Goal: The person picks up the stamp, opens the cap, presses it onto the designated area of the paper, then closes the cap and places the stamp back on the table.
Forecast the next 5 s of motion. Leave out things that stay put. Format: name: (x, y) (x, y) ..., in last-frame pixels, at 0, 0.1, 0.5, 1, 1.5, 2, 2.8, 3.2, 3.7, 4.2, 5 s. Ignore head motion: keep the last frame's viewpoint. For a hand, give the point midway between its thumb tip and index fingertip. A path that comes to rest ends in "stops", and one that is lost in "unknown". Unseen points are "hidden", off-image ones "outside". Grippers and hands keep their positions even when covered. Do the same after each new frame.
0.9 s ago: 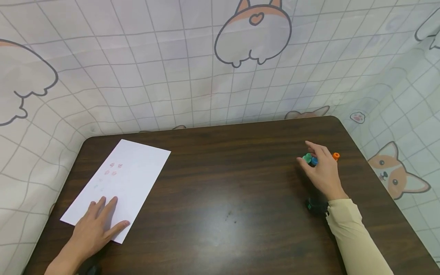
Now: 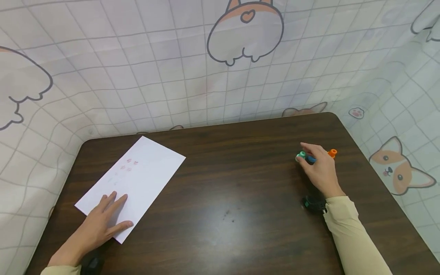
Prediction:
white sheet of paper with stamp marks: (133, 186) (138, 185) (155, 183) (176, 185) (196, 188) (212, 198) (218, 198) stops
mint green stamp: (301, 156) (300, 156) (294, 159) (293, 161) (289, 162) (286, 163) (268, 161) (261, 156) (252, 152) (239, 154) (217, 165)
mint green stamp cap: (298, 159) (297, 159) (291, 163) (290, 165) (286, 166) (283, 167) (264, 165) (257, 160) (248, 156) (234, 157) (212, 169)
left hand: (133, 208) (136, 207) (150, 205) (165, 206) (181, 208) (193, 216) (195, 213) (198, 196) (198, 175) (197, 161) (207, 165)
right hand: (296, 150) (295, 152) (288, 156) (287, 158) (283, 159) (280, 161) (263, 159) (257, 155) (250, 151) (237, 153) (217, 163)

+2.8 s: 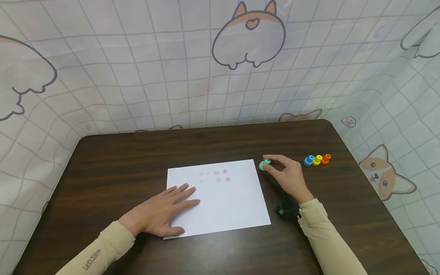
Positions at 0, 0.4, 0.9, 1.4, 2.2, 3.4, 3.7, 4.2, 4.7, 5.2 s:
mint green stamp: (266, 163) (260, 157) (252, 153) (239, 154) (218, 164) (216, 166) (216, 167) (216, 167) stops
mint green stamp cap: (262, 167) (256, 161) (247, 157) (234, 157) (212, 168) (209, 170) stops
left hand: (193, 212) (196, 195) (197, 173) (197, 159) (208, 164) (209, 171) stops
right hand: (261, 161) (256, 156) (249, 152) (237, 153) (217, 162) (215, 163) (217, 164) (216, 165) stops

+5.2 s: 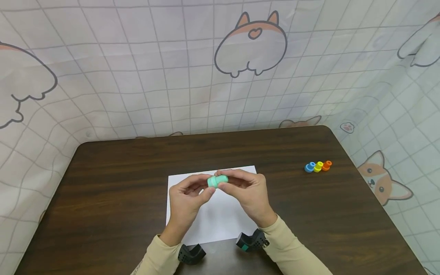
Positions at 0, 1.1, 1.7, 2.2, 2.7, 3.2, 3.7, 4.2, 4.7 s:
mint green stamp cap: (210, 182) (211, 181) (210, 181) (210, 182) (209, 181) (206, 180) (201, 177) (194, 173) (188, 171)
left hand: (212, 181) (212, 181) (212, 180) (211, 180) (211, 178) (208, 177) (202, 174) (194, 170) (189, 169)
right hand: (219, 178) (219, 178) (218, 178) (218, 178) (217, 178) (218, 177) (216, 177) (213, 177) (211, 177)

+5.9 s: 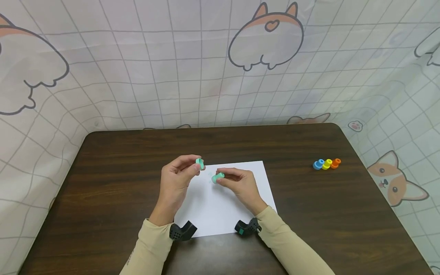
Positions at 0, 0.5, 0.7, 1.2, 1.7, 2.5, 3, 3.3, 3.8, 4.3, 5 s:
mint green stamp: (218, 177) (215, 182) (215, 182) (213, 184) stops
right hand: (216, 174) (213, 179) (212, 181) (210, 182) stops

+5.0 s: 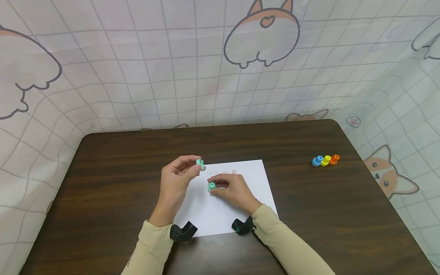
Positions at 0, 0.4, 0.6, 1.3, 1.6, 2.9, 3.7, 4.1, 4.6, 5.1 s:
mint green stamp: (211, 186) (214, 185) (215, 182) (228, 168) (230, 166) (227, 170) (227, 171) (226, 172) (231, 172) (257, 172)
mint green stamp cap: (201, 164) (202, 165) (203, 165) (207, 167) (211, 168) (220, 175) (219, 175) (219, 176) (224, 175) (250, 175)
left hand: (202, 162) (203, 163) (204, 163) (207, 165) (211, 167) (220, 174) (220, 174) (220, 174) (222, 174) (213, 175)
right hand: (209, 185) (211, 183) (213, 180) (225, 168) (228, 166) (225, 170) (224, 171) (224, 171) (228, 171) (252, 170)

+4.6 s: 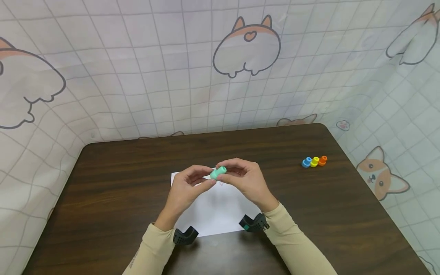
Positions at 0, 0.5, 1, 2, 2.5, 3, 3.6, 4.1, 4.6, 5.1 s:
mint green stamp: (220, 172) (246, 172) (269, 174) (305, 181) (319, 184) (323, 184) (329, 183) stops
mint green stamp cap: (214, 176) (239, 176) (264, 178) (301, 185) (315, 187) (319, 187) (325, 186) stops
left hand: (213, 175) (205, 177) (197, 182) (195, 193) (195, 195) unknown
right hand: (219, 171) (242, 172) (265, 173) (298, 180) (311, 182) (316, 182) (321, 181) (321, 171) (309, 160) (303, 160)

